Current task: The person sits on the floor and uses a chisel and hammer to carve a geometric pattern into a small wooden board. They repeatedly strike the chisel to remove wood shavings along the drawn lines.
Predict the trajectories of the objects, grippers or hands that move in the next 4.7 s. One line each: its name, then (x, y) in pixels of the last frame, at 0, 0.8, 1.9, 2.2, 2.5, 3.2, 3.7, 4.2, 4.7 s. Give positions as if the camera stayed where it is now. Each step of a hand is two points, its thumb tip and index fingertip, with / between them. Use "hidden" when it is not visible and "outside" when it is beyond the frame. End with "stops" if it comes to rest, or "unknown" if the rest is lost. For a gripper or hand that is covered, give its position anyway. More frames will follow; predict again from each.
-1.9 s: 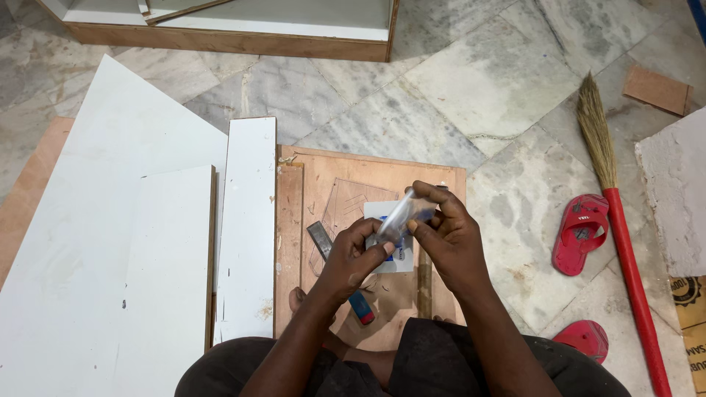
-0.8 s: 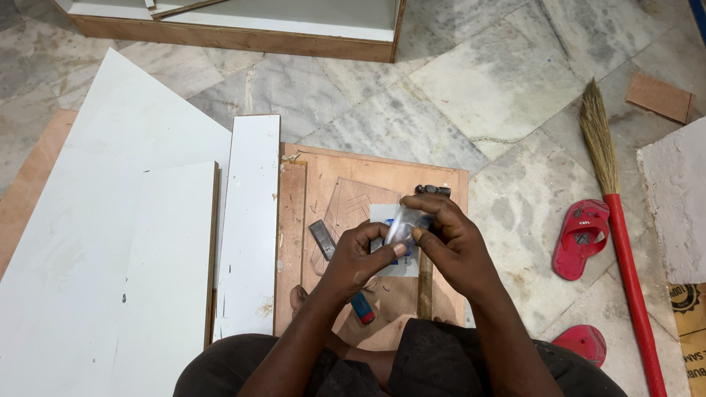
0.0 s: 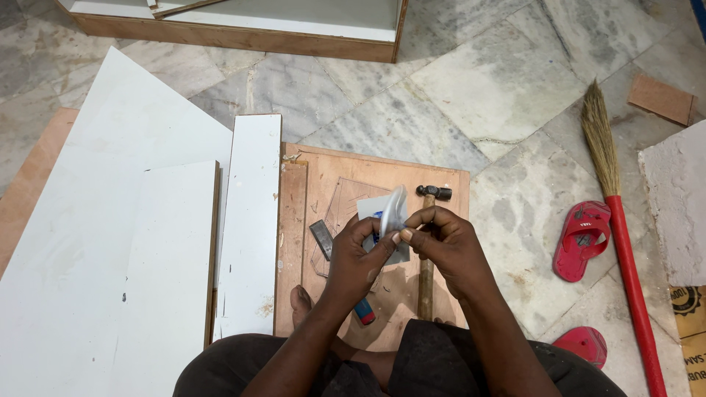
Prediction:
small clear plastic packet: (394, 213) (397, 214) (394, 218) (393, 218) (395, 218) (424, 226) (424, 225) (414, 219) (401, 212)
white card with blue logo: (383, 229) (386, 230) (388, 235) (385, 234) (386, 235) (396, 249) (396, 248) (397, 245) (385, 236)
left hand: (397, 236)/(397, 235) (399, 236)/(398, 238) (393, 240)/(397, 241) (394, 239)/(397, 237) (400, 245)/(401, 237) (407, 261)/(399, 260) (406, 263)/(397, 256) (397, 242)/(398, 244) (391, 231)/(388, 236)
right hand: (405, 233)/(406, 228) (410, 228)/(415, 221) (410, 233)/(406, 235) (415, 227)/(404, 233) (412, 222)/(406, 228) (442, 205)/(437, 208) (448, 206)/(440, 204) (422, 221)/(420, 202) (401, 234)/(420, 185)

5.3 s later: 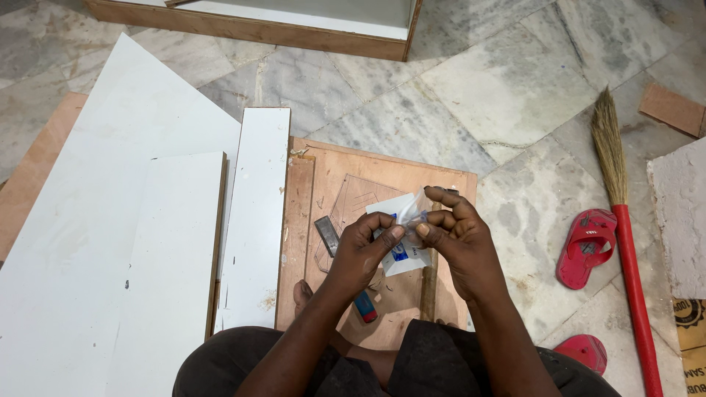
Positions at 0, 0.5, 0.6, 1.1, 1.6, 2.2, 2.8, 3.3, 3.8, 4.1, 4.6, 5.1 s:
small clear plastic packet: (414, 214) (411, 217) (411, 217) (412, 220) (415, 212) (400, 212) (402, 216) (420, 232) (425, 237) (427, 234) (439, 216) (350, 247)
white card with blue logo: (399, 236) (397, 235) (397, 235) (398, 238) (398, 235) (391, 236) (392, 237) (401, 244) (416, 261) (413, 258) (403, 253) (399, 217)
left hand: (400, 230)/(404, 234) (394, 224)/(400, 234) (400, 231)/(402, 236) (398, 233)/(399, 238) (405, 243)/(401, 241) (397, 230)/(398, 231) (395, 231)/(400, 234) (407, 249)/(406, 252) (425, 266)/(420, 263) (420, 264)/(415, 263) (397, 237)/(407, 240) (382, 207)/(396, 202)
right hand: (422, 228)/(428, 193) (417, 234)/(427, 193) (418, 234)/(426, 194) (421, 234)/(424, 199) (425, 222)/(428, 201) (413, 235)/(418, 204) (425, 222)/(420, 209) (435, 220)/(437, 199) (448, 222)/(437, 209) (462, 213)/(450, 199) (459, 210)/(455, 189) (367, 300)/(346, 289)

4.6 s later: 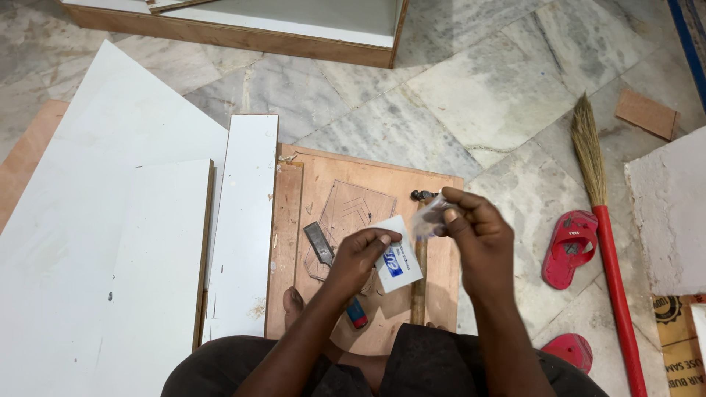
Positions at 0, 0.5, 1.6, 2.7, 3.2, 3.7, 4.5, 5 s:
small clear plastic packet: (430, 217) (342, 248) (361, 240) (405, 242) (354, 273) (368, 272) (345, 273) (332, 257)
white card with blue logo: (395, 254) (391, 219) (364, 201) (366, 215) (397, 217) (406, 219) (389, 224) (379, 213)
left hand: (389, 238)/(399, 241) (374, 208)/(387, 204) (356, 207)/(371, 189) (367, 220)/(370, 204) (403, 259)/(397, 223) (399, 256)/(406, 238) (388, 253)/(388, 230) (376, 243)/(379, 227)
right hand: (449, 211)/(446, 190) (360, 301)/(339, 290) (400, 241)/(397, 239) (421, 243)/(418, 221) (385, 265)/(380, 242) (402, 248)/(400, 232) (349, 282)/(347, 260) (340, 325)/(321, 286)

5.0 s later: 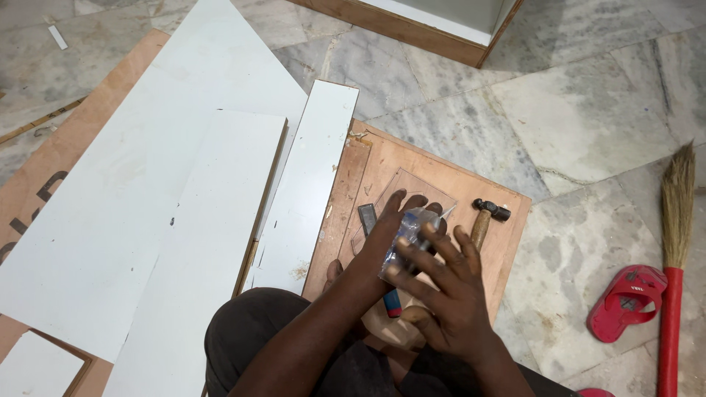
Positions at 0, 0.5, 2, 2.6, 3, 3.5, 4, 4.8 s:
small clear plastic packet: (406, 243) (414, 252) (416, 253) (474, 224) (493, 232) (352, 165) (294, 198) (294, 198)
white card with blue logo: (448, 211) (468, 209) (430, 213) (423, 218) (406, 227) (408, 239) (383, 210) (348, 171)
chisel with blue and red handle: (370, 223) (370, 223) (370, 223) (370, 223) (370, 223) (370, 223) (370, 223) (381, 259)
left hand: (439, 240)/(443, 224) (453, 265)/(464, 219) (433, 248)/(427, 229) (416, 240)/(415, 229) (394, 217)/(386, 183) (404, 223)/(396, 210) (379, 196)/(376, 190) (339, 158)/(336, 142)
right hand: (401, 311)/(388, 268) (403, 287)/(390, 269) (438, 238)/(434, 235) (487, 226)/(487, 224) (492, 231)/(498, 222) (352, 176)/(350, 158) (448, 253)/(454, 248) (378, 291)/(395, 288)

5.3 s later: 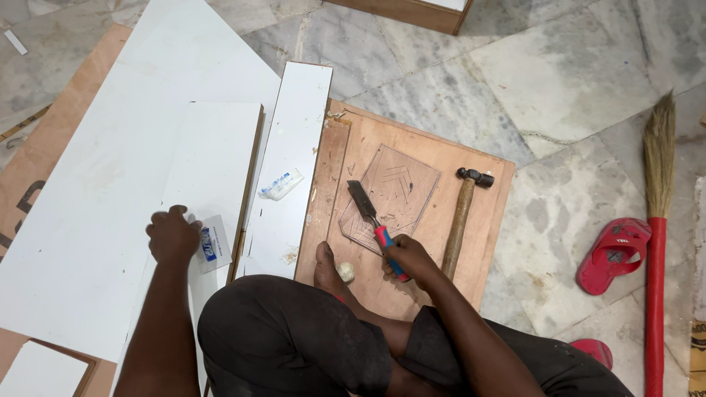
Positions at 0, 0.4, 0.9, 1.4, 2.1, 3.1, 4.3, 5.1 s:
chisel with blue and red handle: (378, 228) (437, 205) (435, 204) (511, 171) (477, 179) (457, 201) (471, 194) (525, 212)
small wooden board with drawn pattern: (389, 200) (389, 200) (394, 199) (403, 142) (398, 191) (404, 202) (403, 202) (405, 211)
left hand: (198, 222)/(186, 210) (354, 217)/(343, 200) (372, 211)/(352, 201) (362, 134)/(361, 119) (369, 209)/(352, 189) (371, 212)/(365, 215) (380, 244)/(380, 199) (416, 239)/(430, 187)
right hand: (387, 250)/(387, 251) (422, 226)/(426, 230) (420, 222)/(421, 227) (482, 199)/(476, 178) (458, 205)/(455, 185) (441, 221)/(445, 212) (451, 207)/(459, 202) (536, 235)/(552, 223)

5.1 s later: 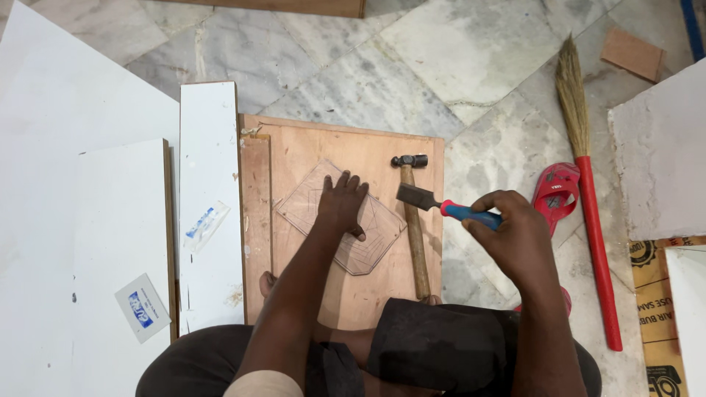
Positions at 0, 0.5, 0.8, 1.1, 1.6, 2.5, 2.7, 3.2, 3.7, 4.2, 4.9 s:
chisel with blue and red handle: (447, 207) (422, 219) (371, 216) (272, 188) (238, 188) (236, 189) (243, 195) (242, 200) (273, 191) (216, 187) (208, 194)
small wooden board with drawn pattern: (341, 218) (327, 218) (327, 218) (327, 218) (327, 218) (327, 240) (329, 240) (335, 250) (319, 256) (342, 255) (343, 259)
ball-peen hammer with wooden handle: (415, 232) (415, 232) (415, 232) (413, 222) (405, 212) (350, 222) (356, 220) (367, 224) (307, 223) (224, 184) (220, 193)
left hand: (361, 241)/(364, 185) (393, 238)/(385, 197) (378, 225)/(381, 204) (290, 194)/(285, 179) (257, 194)/(252, 181) (256, 197)/(252, 185) (262, 202)/(258, 192) (262, 190)/(257, 186) (303, 185)/(298, 187) (240, 163)/(232, 150) (232, 169)/(223, 154)
right hand: (466, 222)/(478, 207) (415, 208)/(437, 195) (408, 202)/(412, 193) (406, 240)/(422, 215) (396, 220)/(404, 215) (356, 241)/(363, 216) (362, 236)/(365, 213) (361, 232)/(374, 218) (316, 244)/(324, 218) (353, 262)/(377, 226) (350, 249)/(363, 230)

